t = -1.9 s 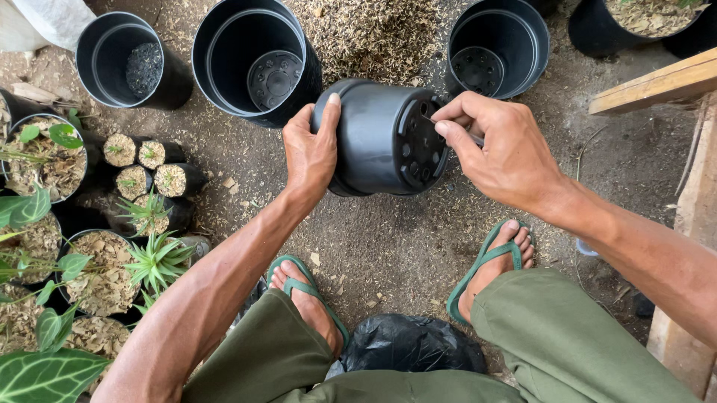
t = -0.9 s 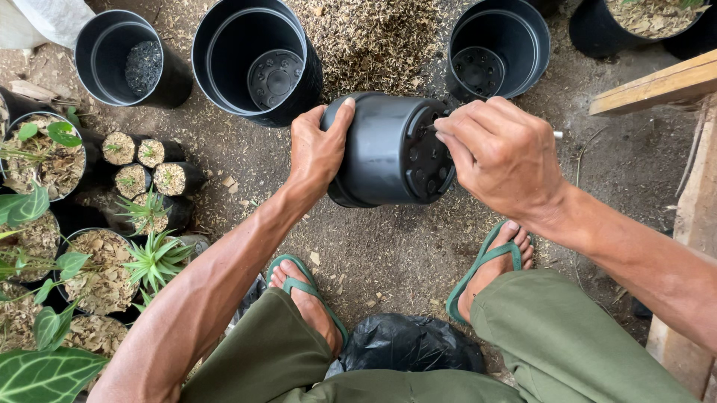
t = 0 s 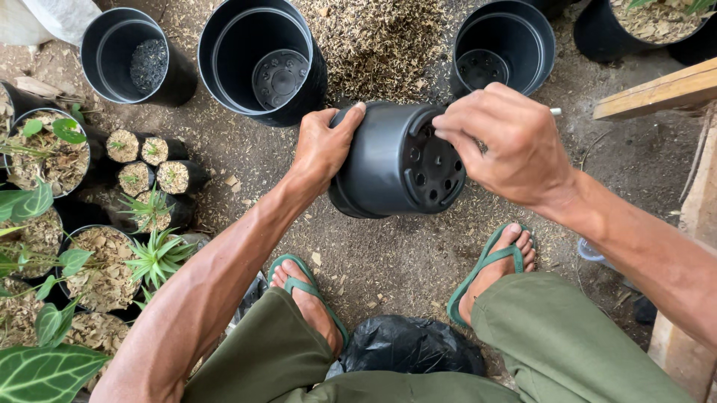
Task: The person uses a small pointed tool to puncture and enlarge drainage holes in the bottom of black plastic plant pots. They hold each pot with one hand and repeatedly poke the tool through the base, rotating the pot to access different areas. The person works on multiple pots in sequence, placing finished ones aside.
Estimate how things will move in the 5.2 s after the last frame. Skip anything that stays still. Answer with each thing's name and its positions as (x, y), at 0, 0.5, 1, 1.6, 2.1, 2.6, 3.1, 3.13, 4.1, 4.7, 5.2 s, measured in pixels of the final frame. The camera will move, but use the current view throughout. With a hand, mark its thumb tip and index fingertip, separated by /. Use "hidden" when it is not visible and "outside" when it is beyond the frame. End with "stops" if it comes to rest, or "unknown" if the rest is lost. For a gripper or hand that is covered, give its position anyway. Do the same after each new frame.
black plastic plant pot: (395, 159) (393, 159) (397, 143) (397, 128) (478, 32) (552, 34) (506, 31) stops
black plastic plant pot: (261, 59) (261, 59) (261, 59) (261, 59) (261, 59) (261, 59) (259, 56) (263, 55) outside (386, 104) (386, 108)
small pointed metal tool: (493, 121) (492, 122) (478, 132) (475, 133) (550, 79) (545, 107) (368, 81) (365, 81) hidden (486, 62) (505, 83)
left hand: (362, 105)/(359, 131) (365, 101)/(363, 128) (359, 94)/(368, 105) (392, 127)/(413, 123) (466, 120)/(478, 104) (525, 114)/(521, 98) (327, 69)/(317, 70) (323, 67)/(315, 71) outside/(274, 23) (335, 38)/(347, 62) (339, 45)/(347, 71)
right hand: (445, 133)/(442, 121) (451, 150)/(437, 134) (443, 129)/(444, 118) (428, 147)/(450, 113) (514, 79)/(531, 64) (521, 95)/(545, 85) (351, 80)/(357, 72) (348, 81)/(354, 74) (428, 6)/(410, 12) (473, 65)/(473, 52) (471, 91)/(470, 81)

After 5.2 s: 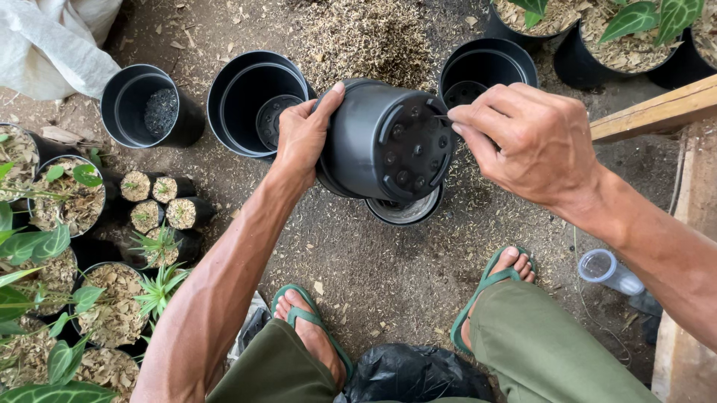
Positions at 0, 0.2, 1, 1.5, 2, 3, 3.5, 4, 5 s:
black plastic plant pot: (383, 142) (380, 142) (378, 141) (376, 142) (372, 136) (382, 144) (374, 139) (373, 147) (381, 169)
small pointed metal tool: (487, 119) (492, 117) (494, 121) (469, 129) (473, 138) (465, 149) (461, 167) (455, 200) (486, 134)
left hand: (339, 88)/(347, 110) (337, 88)/(345, 106) (339, 90)/(343, 106) (333, 89)/(339, 98) (324, 94)/(333, 102) (345, 118)/(354, 122) (343, 134)/(347, 132) (355, 163)/(356, 163) (345, 118)/(349, 139)
right hand: (458, 126)/(456, 118) (459, 127)/(455, 119) (457, 126)/(448, 118) (451, 133)/(448, 124) (446, 133)/(443, 128) (437, 154)/(435, 145) (428, 160)/(426, 157) (426, 170)/(426, 181) (447, 145)/(441, 136)

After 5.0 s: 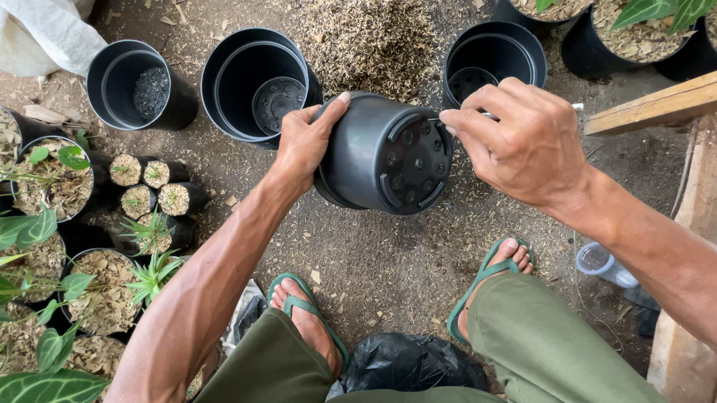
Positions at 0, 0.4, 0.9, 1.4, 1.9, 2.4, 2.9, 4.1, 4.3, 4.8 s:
small pointed metal tool: (495, 115) (492, 115) (494, 119) (490, 124) (486, 125) (493, 122) (472, 140) (465, 137) (467, 137) (460, 148)
left hand: (346, 98)/(349, 121) (345, 97)/(350, 119) (347, 100)/(349, 120) (347, 103)/(347, 119) (349, 102)/(350, 117) (348, 102)/(348, 117) (342, 102)/(346, 113) (332, 109)/(340, 114) (338, 122)/(344, 125) (356, 116)/(367, 123)
right hand: (453, 127)/(447, 117) (456, 130)/(446, 121) (458, 130)/(447, 120) (458, 138)/(452, 135) (444, 135)/(443, 128) (456, 135)/(446, 120) (446, 146)/(443, 135) (436, 136)/(430, 130) (440, 137)/(436, 134) (434, 156)/(431, 143)

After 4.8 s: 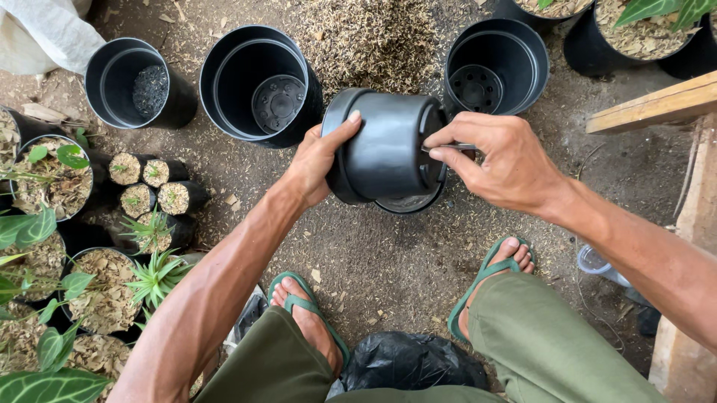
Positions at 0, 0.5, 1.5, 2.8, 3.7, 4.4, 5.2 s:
black plastic plant pot: (384, 146) (382, 131) (368, 114) (376, 122) (389, 152) (391, 157) (390, 158)
small pointed metal tool: (462, 148) (484, 131) (464, 163) (461, 191) (493, 118) stops
left hand: (357, 115)/(368, 122) (345, 104)/(356, 112) (339, 110)/(347, 110) (356, 137)/(356, 139) (346, 109)/(356, 123) (350, 108)/(360, 121) (353, 108)/(361, 123)
right hand: (435, 155)/(432, 142) (441, 149)/(438, 138) (433, 157)/(431, 154) (434, 165)/(431, 175) (445, 136)/(443, 125) (444, 137)/(440, 127) (452, 136)/(440, 125)

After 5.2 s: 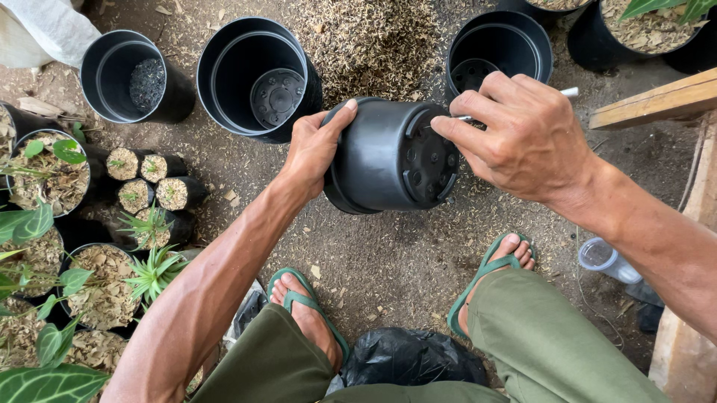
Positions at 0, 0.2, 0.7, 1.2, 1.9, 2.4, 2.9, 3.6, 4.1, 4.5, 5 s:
black plastic plant pot: (390, 154) (390, 155) (385, 157) (382, 155) (385, 145) (379, 132) (381, 139) (388, 158) (391, 162) (391, 162) (381, 161)
small pointed metal tool: (495, 112) (495, 111) (491, 117) (484, 128) (471, 146) (462, 162) (477, 182) (457, 134) (480, 132) (489, 126) (494, 126)
left hand: (353, 103)/(361, 119) (353, 104)/(361, 120) (354, 105)/(356, 118) (355, 106)/(354, 115) (347, 104)/(350, 111) (344, 110)/(344, 113) (359, 122)/(353, 125) (354, 122)/(358, 136) (349, 116)/(356, 131) (348, 115)/(357, 131) (348, 115)/(348, 126)
right hand: (452, 132)/(440, 120) (455, 131)/(440, 117) (450, 143)/(436, 126) (447, 148)/(445, 139) (443, 149)/(437, 140) (435, 147)/(433, 154) (440, 151)/(442, 166) (430, 149)/(439, 139) (457, 136)/(451, 124) (455, 137)/(449, 128) (461, 141)/(451, 133)

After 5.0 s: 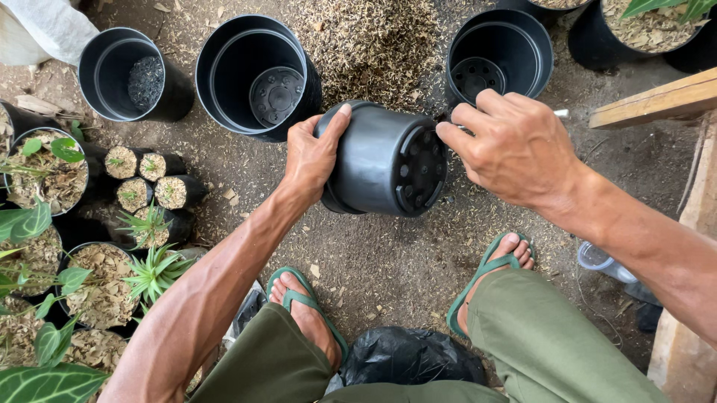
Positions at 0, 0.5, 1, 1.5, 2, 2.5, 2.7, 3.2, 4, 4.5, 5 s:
black plastic plant pot: (381, 158) (382, 159) (384, 162) (388, 161) (382, 160) (381, 150) (381, 144) (392, 148) (387, 140) (381, 132) (372, 123)
small pointed metal tool: (495, 122) (490, 123) (479, 135) (476, 138) (469, 147) (469, 146) (465, 145) (475, 140) (471, 154) (469, 154) (456, 179)
left hand: (347, 111)/(348, 122) (350, 110)/(351, 122) (350, 112)/(353, 122) (348, 109)/(352, 122) (345, 111)/(349, 120) (337, 110)/(346, 118) (335, 115)/(344, 121) (358, 121)/(377, 124) (353, 110)/(362, 117) (344, 111)/(354, 110) (349, 126)/(354, 124)
right hand: (461, 138)/(451, 129) (448, 144)/(447, 137) (452, 151)/(443, 141) (451, 143)/(449, 134) (447, 156)/(442, 146) (444, 146)/(437, 139) (441, 143)/(434, 138) (451, 151)/(445, 138) (446, 160)/(442, 148) (440, 160)/(437, 150) (434, 165)/(430, 169)

